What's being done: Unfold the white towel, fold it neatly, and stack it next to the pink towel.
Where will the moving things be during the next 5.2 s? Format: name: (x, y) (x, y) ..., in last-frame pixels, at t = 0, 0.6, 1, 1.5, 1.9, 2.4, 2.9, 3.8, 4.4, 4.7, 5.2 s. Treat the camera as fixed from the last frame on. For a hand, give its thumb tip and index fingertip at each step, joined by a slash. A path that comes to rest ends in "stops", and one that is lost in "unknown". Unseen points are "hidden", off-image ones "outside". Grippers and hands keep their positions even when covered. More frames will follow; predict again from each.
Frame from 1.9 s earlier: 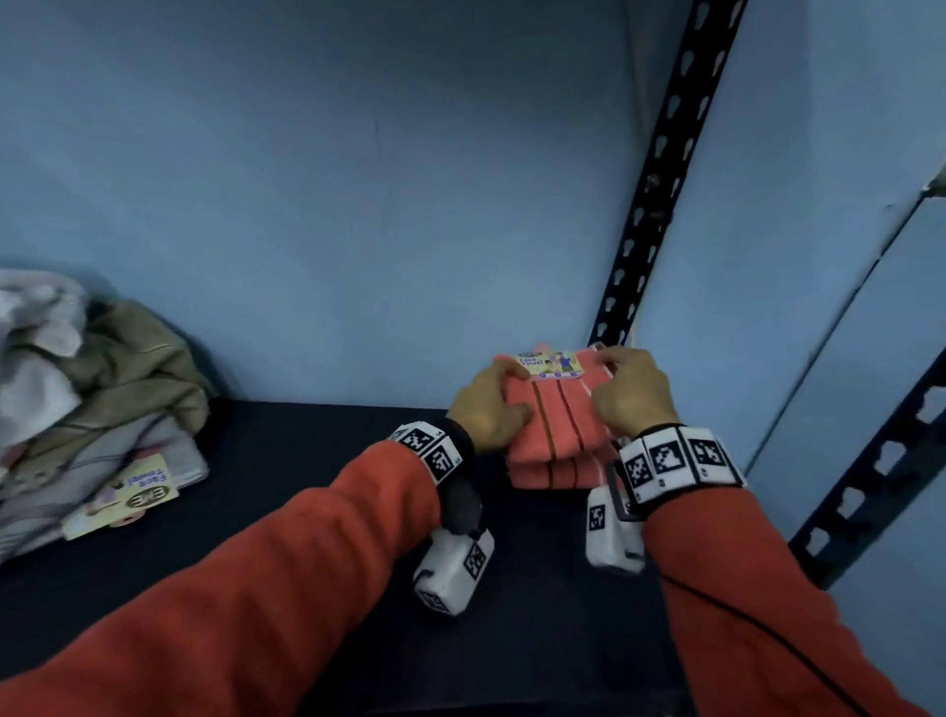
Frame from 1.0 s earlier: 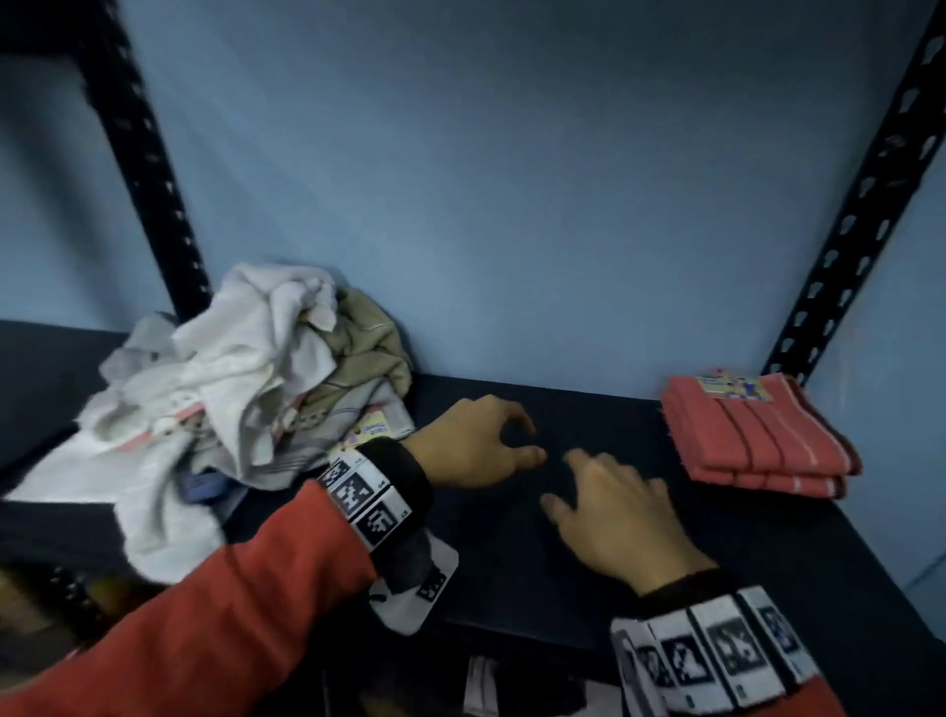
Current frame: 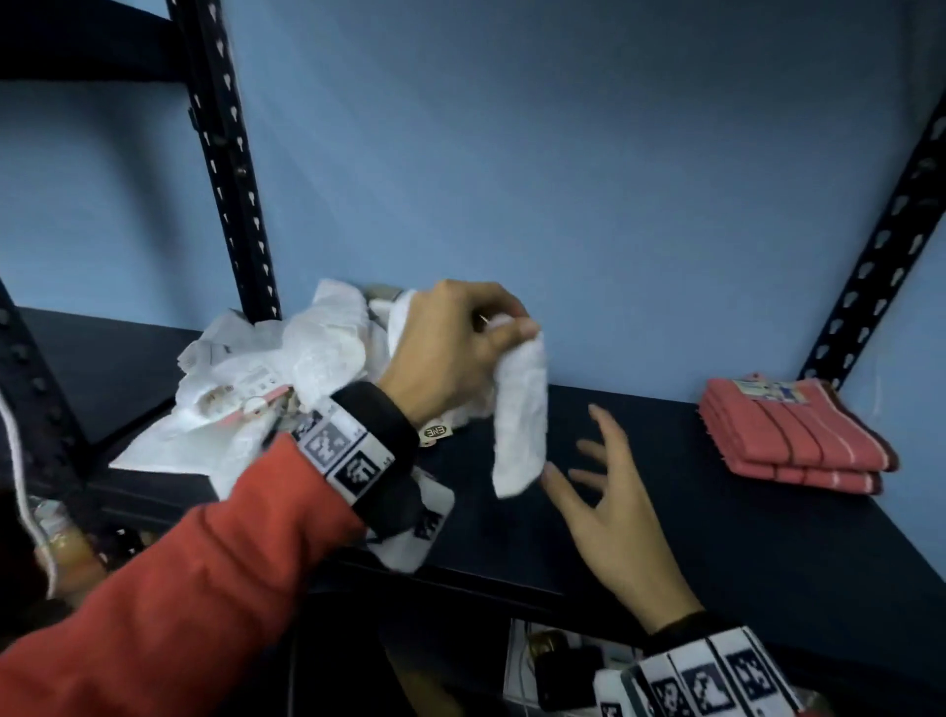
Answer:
white quilted face towel: (514, 392) (520, 513) (550, 525) (539, 506) (560, 425) (577, 466) (564, 354) (530, 496) (513, 483) (510, 475) (501, 513)
left hand: (538, 323)/(526, 328) (560, 419)/(542, 454) (582, 466)/(584, 434) (548, 410)/(538, 397) (446, 401)/(451, 394) (423, 347)/(416, 358) (393, 296)/(405, 296) (528, 436)/(530, 436) (523, 434)/(518, 413) (505, 414)/(507, 404) (463, 388)/(463, 381)
right hand: (540, 468)/(582, 404) (549, 479)/(552, 469) (576, 450)/(572, 474) (561, 397)/(576, 433) (678, 360)/(677, 404) (711, 363)/(702, 389) (771, 331)/(739, 345) (550, 435)/(538, 406) (530, 418)/(526, 421) (514, 436)/(520, 451) (541, 497)/(556, 492)

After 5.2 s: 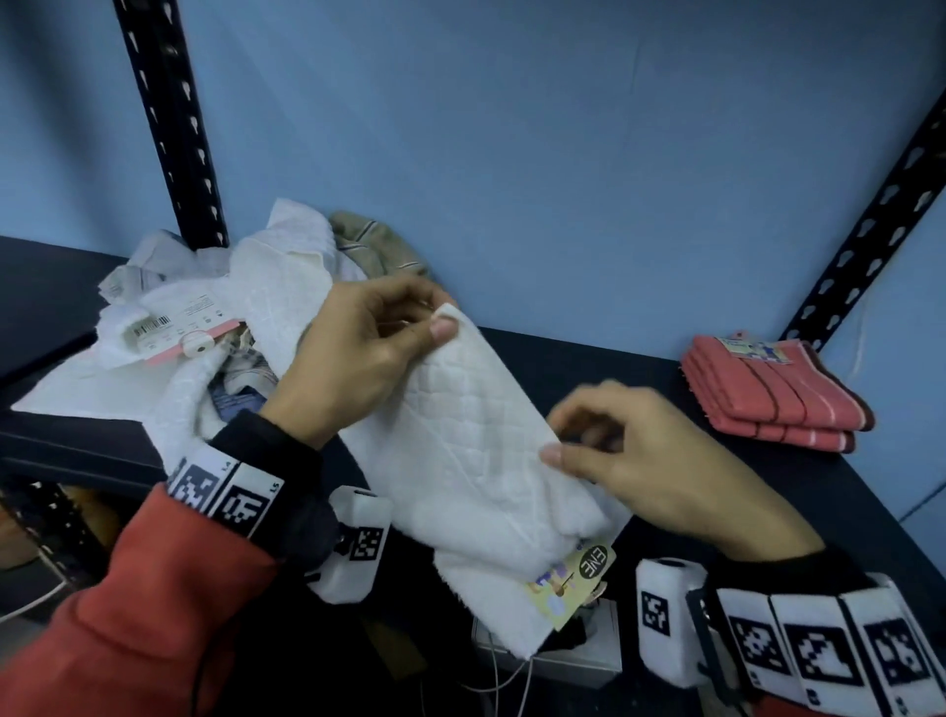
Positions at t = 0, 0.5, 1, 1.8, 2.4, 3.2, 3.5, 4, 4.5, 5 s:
white quilted face towel: (473, 466) (502, 490) (444, 422) (494, 456) (470, 433) (561, 411) (560, 441) (543, 445) (568, 462) (549, 450)
left hand: (453, 326)/(454, 316) (517, 334)/(513, 324) (351, 233)/(346, 228) (503, 347)/(495, 334) (350, 249)/(341, 251) (415, 352)/(416, 351) (416, 426)/(396, 416) (414, 449)/(430, 425) (456, 435)/(458, 407) (626, 472)/(562, 417)
right hand: (539, 449)/(553, 445) (531, 359)/(541, 353) (522, 453)/(538, 466) (515, 371)/(513, 346) (585, 455)/(612, 466) (709, 443)/(714, 445) (703, 506)/(738, 522) (628, 479)/(641, 445) (658, 458)/(673, 461) (693, 470)/(684, 445)

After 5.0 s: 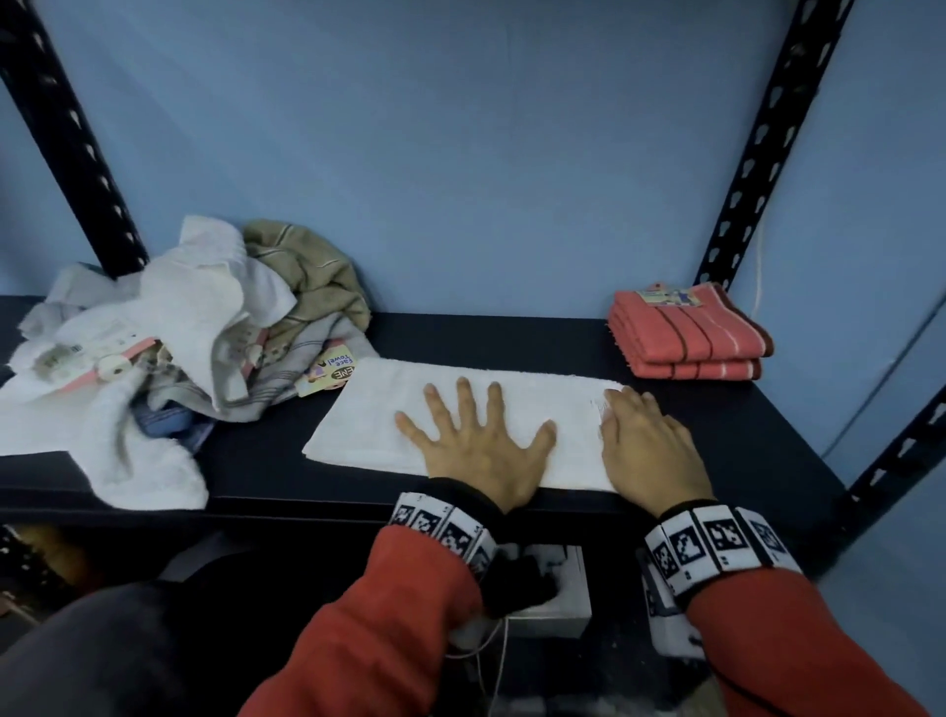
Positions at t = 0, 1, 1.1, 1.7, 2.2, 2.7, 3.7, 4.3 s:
white quilted face towel: (480, 418) (483, 425) (470, 421) (475, 418) (466, 396) (472, 404) (464, 450) (471, 437)
left hand: (547, 426)/(490, 386) (421, 418)/(393, 378) (421, 415)/(388, 385) (399, 445)/(401, 431) (415, 463)/(416, 443) (396, 381)/(418, 398) (410, 413)/(425, 388) (400, 413)/(409, 394)
right hand: (611, 415)/(606, 395) (583, 417)/(591, 417) (521, 445)/(543, 440) (536, 427)/(537, 396) (521, 452)/(503, 429) (533, 414)/(532, 435) (521, 424)/(513, 415) (519, 419)/(517, 396)

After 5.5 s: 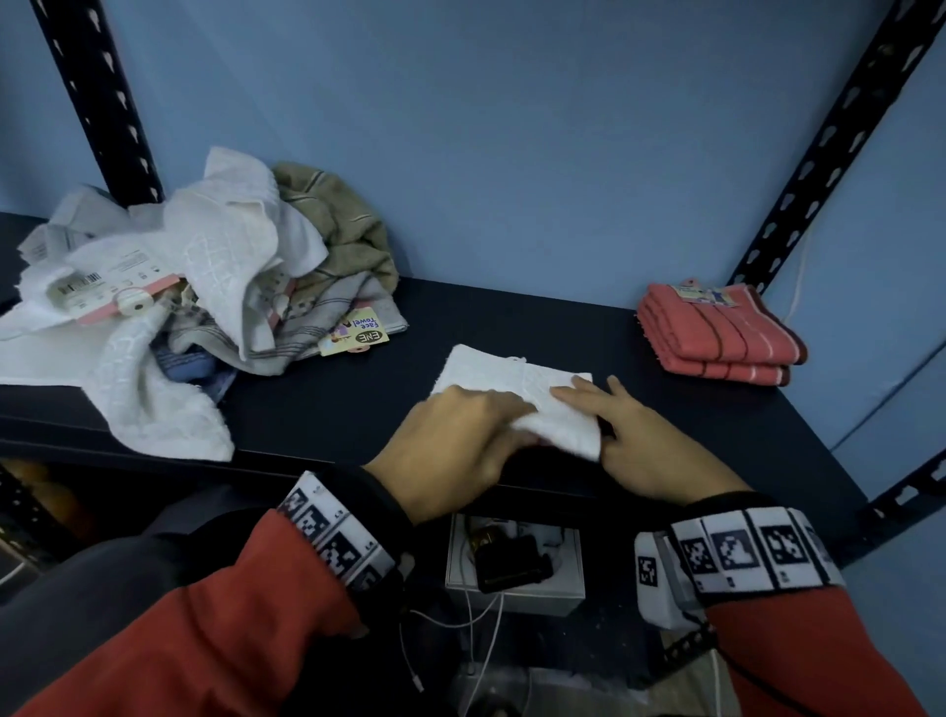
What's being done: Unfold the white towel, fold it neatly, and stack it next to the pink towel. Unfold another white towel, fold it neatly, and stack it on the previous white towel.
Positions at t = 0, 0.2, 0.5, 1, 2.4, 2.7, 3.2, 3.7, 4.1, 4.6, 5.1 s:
white quilted face towel: (525, 396) (518, 363) (530, 395) (513, 430) (536, 414) (641, 401) (748, 431) (771, 432) (760, 430) stops
white quilted face towel: (236, 239) (236, 239) (236, 239) (236, 239) (236, 239) (236, 239) (236, 239) (236, 239) (236, 239) (229, 205) (259, 230)
left hand: (540, 431)/(535, 427) (484, 334)/(489, 352) (558, 339)/(542, 273) (465, 385)/(438, 347) (463, 368)/(450, 389) (556, 341)/(542, 334) (632, 435)/(621, 396) (587, 441)/(582, 396) (589, 448)/(585, 402) (349, 279)/(321, 240) (277, 248)/(255, 252)
right hand: (601, 441)/(550, 389) (578, 398)/(568, 383) (563, 346)/(562, 337) (574, 385)/(587, 369) (597, 381)/(607, 391) (691, 404)/(709, 338) (667, 432)/(685, 399) (713, 447)/(728, 400) (713, 443)/(727, 406) (494, 429)/(495, 409) (497, 432)/(497, 414)

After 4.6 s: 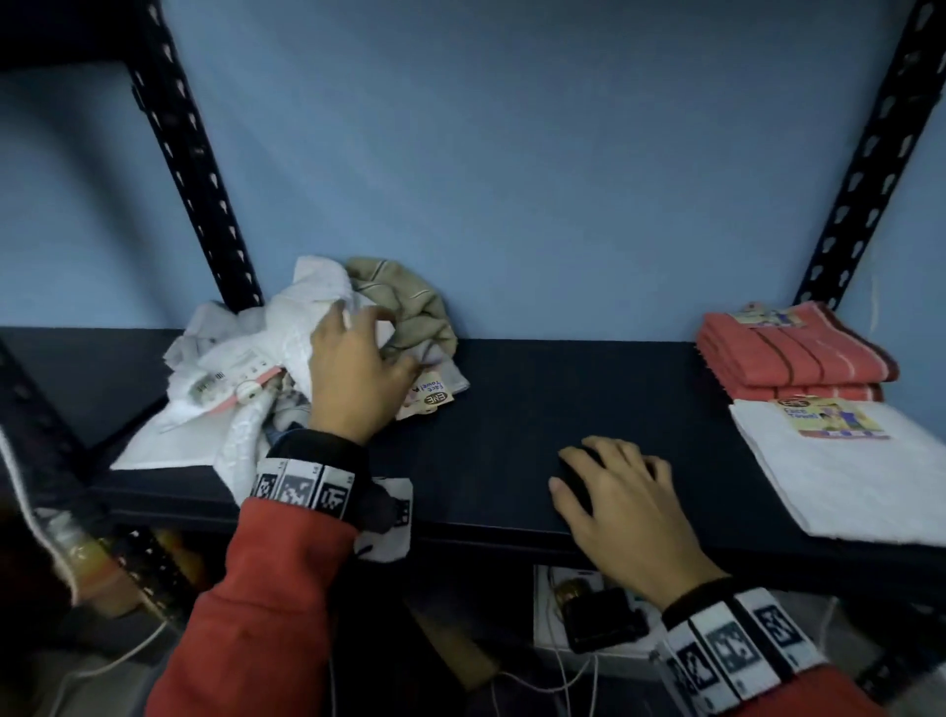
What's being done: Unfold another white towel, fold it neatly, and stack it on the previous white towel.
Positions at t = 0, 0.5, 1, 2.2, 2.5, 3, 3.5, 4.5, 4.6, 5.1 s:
white quilted face towel: (313, 303) (337, 319) (413, 338) (534, 468) (529, 473) (524, 481) (541, 479) (467, 432) (471, 441) (447, 403)
left hand: (413, 353)/(388, 322) (353, 336)/(337, 340) (453, 389)/(453, 387) (529, 435)/(513, 409) (535, 453)/(516, 443) (577, 486)/(590, 445) (543, 420)/(524, 419) (471, 351)/(464, 350) (483, 367)/(488, 363) (411, 281)/(420, 294)
right hand: (558, 479)/(558, 459) (560, 481)/(560, 463) (556, 484)/(556, 455) (605, 487)/(595, 479) (591, 480)/(579, 418) (590, 463)/(567, 442) (590, 452)/(606, 453) (508, 385)/(510, 341) (470, 377)/(473, 358) (475, 384)/(514, 413)

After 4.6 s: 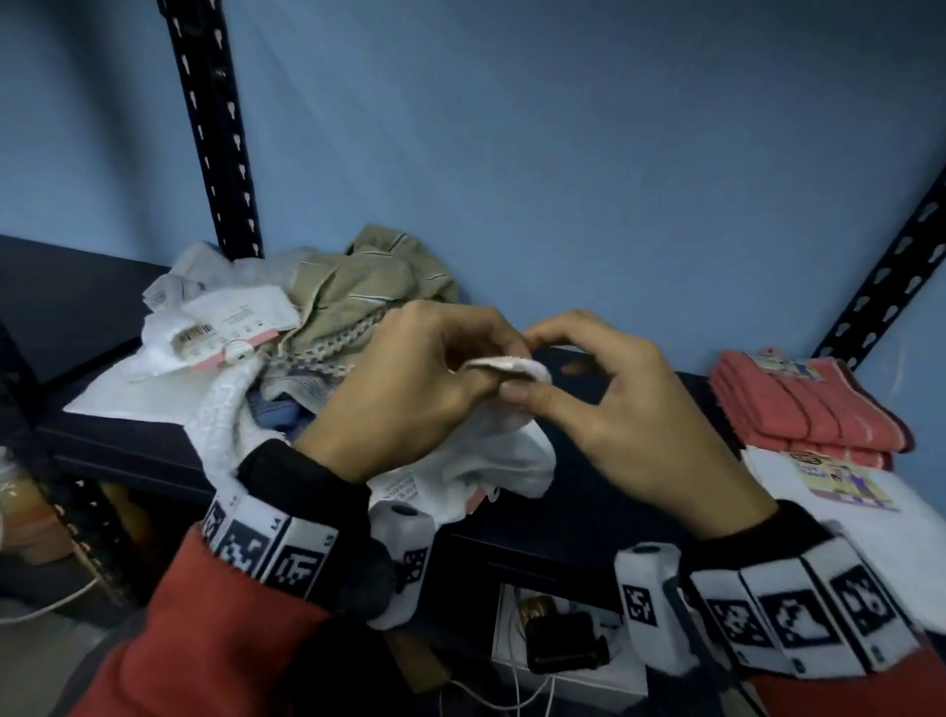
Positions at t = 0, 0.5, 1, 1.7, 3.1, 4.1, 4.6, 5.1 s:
white quilted face towel: (480, 446) (469, 403) (476, 435) (504, 423) (582, 482) (546, 493) (523, 427) (479, 432)
left hand: (522, 373)/(529, 370) (469, 263)/(477, 280) (464, 286)/(462, 325) (379, 284)/(374, 312) (588, 382)/(596, 388) (571, 351)/(575, 341) (472, 266)/(464, 246) (444, 297)/(441, 277)
right hand: (509, 383)/(514, 361) (513, 391)/(548, 430) (607, 412)/(637, 364) (702, 380)/(714, 421) (633, 359)/(649, 364) (571, 380)/(584, 377) (559, 421)/(587, 473) (617, 499)/(638, 499)

